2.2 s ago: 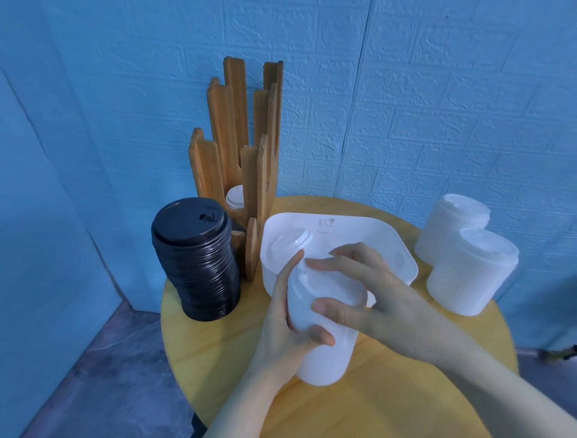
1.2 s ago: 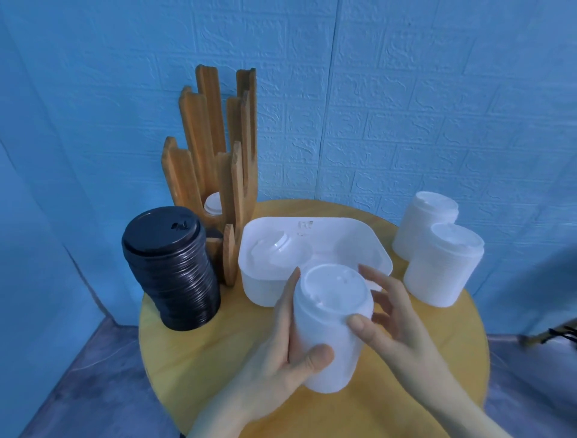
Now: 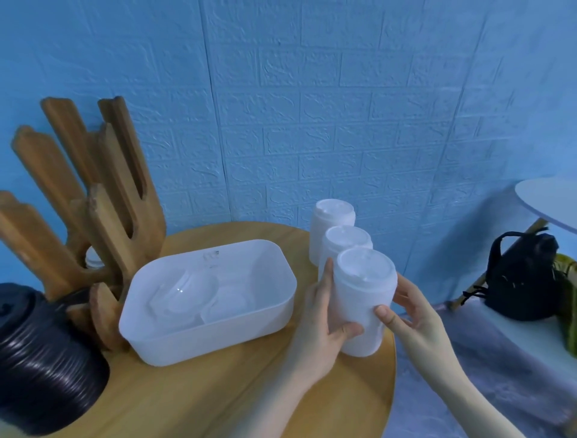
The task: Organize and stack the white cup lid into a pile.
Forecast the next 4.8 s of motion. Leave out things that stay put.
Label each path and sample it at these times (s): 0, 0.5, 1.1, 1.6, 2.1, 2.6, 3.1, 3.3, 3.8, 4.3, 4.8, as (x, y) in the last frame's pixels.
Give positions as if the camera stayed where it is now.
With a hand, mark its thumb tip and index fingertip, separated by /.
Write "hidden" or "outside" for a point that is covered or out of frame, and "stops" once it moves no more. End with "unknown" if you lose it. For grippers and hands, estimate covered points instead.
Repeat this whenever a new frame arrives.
tall stack of white cup lids: (362, 301) (355, 294) (343, 288) stops
white cup lid: (188, 292) (188, 292) (188, 292) (188, 292) (188, 273) (191, 272) (156, 263) (149, 263) (151, 263) (168, 272) (172, 268)
white cup lid: hidden hidden hidden hidden hidden hidden (187, 288) (187, 288) (192, 239) (157, 267) (152, 269)
left hand: (359, 327)/(332, 258) (350, 321)/(323, 257) (201, 330)/(200, 319) (213, 318)/(210, 315) (204, 320)/(208, 314) (173, 254)/(185, 253) (150, 250)/(128, 231) (139, 249)/(126, 230) (129, 257)/(126, 236) (132, 257)/(155, 235) (149, 259)/(159, 235)
right hand: (376, 311)/(380, 274) (378, 303)/(389, 268) (249, 326)/(241, 307) (198, 288)/(198, 260) (179, 285)/(183, 260) (194, 292)/(188, 245) (215, 309)/(201, 281) (222, 285)/(218, 279) (226, 240)/(221, 236) (197, 257)/(190, 255) (193, 258)/(186, 250)

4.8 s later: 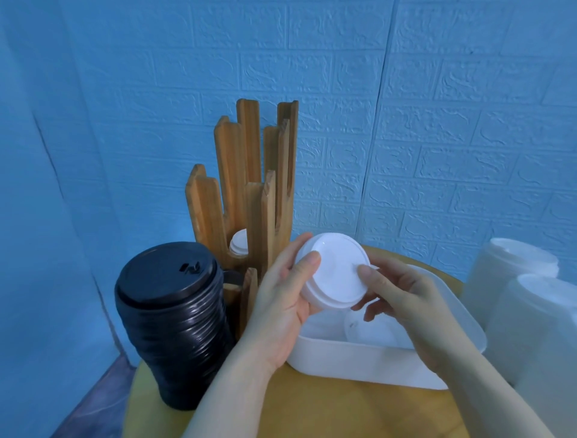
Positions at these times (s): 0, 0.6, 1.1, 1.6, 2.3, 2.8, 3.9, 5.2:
white cup lid: (326, 275) (332, 269) (312, 262) (315, 263) (326, 269) (315, 266) (330, 273) (301, 244)
white cup lid: (334, 268) (338, 265) (317, 258) (319, 260) (331, 267) hidden hidden hidden
translucent white cup lid: (372, 329) (372, 329) (372, 329) (384, 310) (392, 262) (333, 253) (337, 269) (307, 234)
translucent white cup lid: (322, 319) (322, 319) (322, 319) (322, 319) (322, 319) (322, 319) hidden (346, 283)
left hand: (315, 257)/(318, 235) (327, 266)/(319, 229) (306, 259)/(296, 228) (307, 261)/(298, 229) (319, 265)/(314, 234) (309, 249)/(302, 228) (318, 261)/(308, 226) (295, 250)/(282, 223)
right hand: (361, 269)/(346, 258) (373, 264)/(361, 250) (372, 332)/(365, 302) (402, 304)/(384, 299) (416, 258)/(413, 237) (349, 286)/(343, 265) (328, 301)/(346, 239) (341, 302)/(344, 261)

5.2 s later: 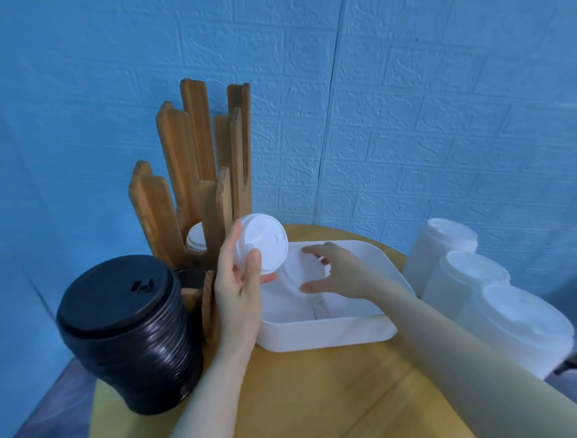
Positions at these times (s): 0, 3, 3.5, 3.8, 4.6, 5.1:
tall stack of white cup lids: (514, 332) (514, 332) (514, 332) (514, 332) (483, 380) (468, 360)
white cup lid: (259, 247) hidden (560, 272) (553, 300) (495, 311) (474, 313)
translucent white cup lid: (305, 269) hidden (565, 253) (552, 283) (495, 296) (471, 298)

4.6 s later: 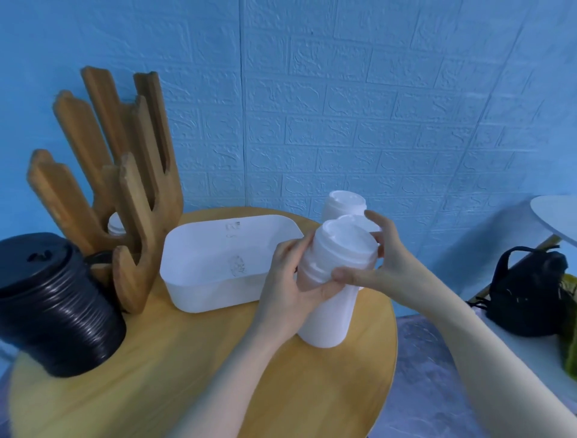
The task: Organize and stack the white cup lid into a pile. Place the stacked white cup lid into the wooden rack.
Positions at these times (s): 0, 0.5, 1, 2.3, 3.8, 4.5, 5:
tall stack of white cup lids: (331, 298) (328, 289) (327, 288) (329, 292) (331, 284) (265, 120) outside
white cup lid: (343, 250) (333, 254) (331, 257) hidden hidden hidden hidden
translucent white cup lid: (347, 240) (335, 244) (333, 248) hidden hidden hidden hidden
left hand: (347, 281)/(319, 229) (336, 291)/(296, 229) (333, 293)/(302, 235) (319, 255)/(313, 231) (322, 236)/(317, 215) (260, 125)/(244, 121) outside
right hand: (335, 275)/(359, 212) (332, 286)/(324, 224) (315, 290)/(335, 226) (355, 255)/(343, 237) (365, 240)/(347, 223) (289, 140)/(287, 122) outside

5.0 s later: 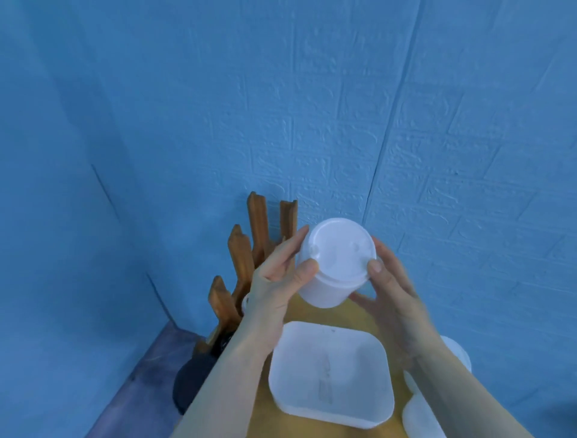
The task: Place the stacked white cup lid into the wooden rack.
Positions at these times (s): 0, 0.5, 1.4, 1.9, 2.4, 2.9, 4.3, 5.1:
tall stack of white cup lids: (335, 262) (265, 184) (261, 203) (264, 225) (264, 235) (264, 241) (266, 253) (266, 253)
left hand: (327, 264)/(313, 232) (248, 175)/(258, 164) (241, 193)/(254, 192) (245, 216)/(257, 213) (244, 219)/(258, 223) (249, 228)/(256, 228) (242, 222)/(247, 218) (342, 342)/(351, 329)
right hand: (366, 271)/(356, 241) (280, 188)/(283, 172) (271, 197)/(275, 196) (274, 217)/(279, 222) (275, 228)/(278, 235) (275, 236)/(278, 239) (295, 243)/(286, 230) (366, 363)/(363, 335)

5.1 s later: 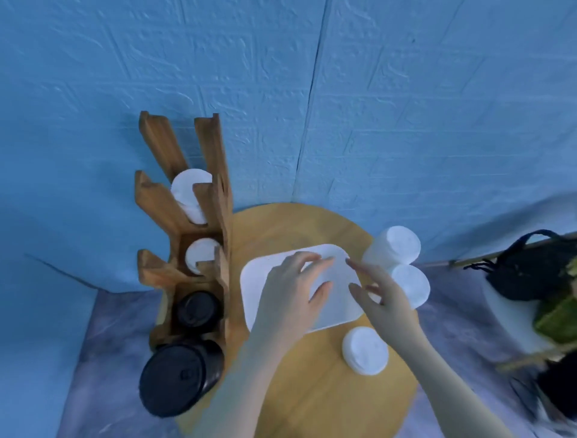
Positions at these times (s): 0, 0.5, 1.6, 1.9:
short stack of white cup lids: (365, 350) (365, 350) (432, 314) (417, 282)
left hand: (328, 278)/(330, 259) (365, 336)/(363, 321) (413, 311)/(405, 289) (405, 276)/(391, 263)
right hand: (350, 286)/(343, 262) (389, 346)/(385, 324) (449, 309)/(446, 300) (434, 279)/(430, 273)

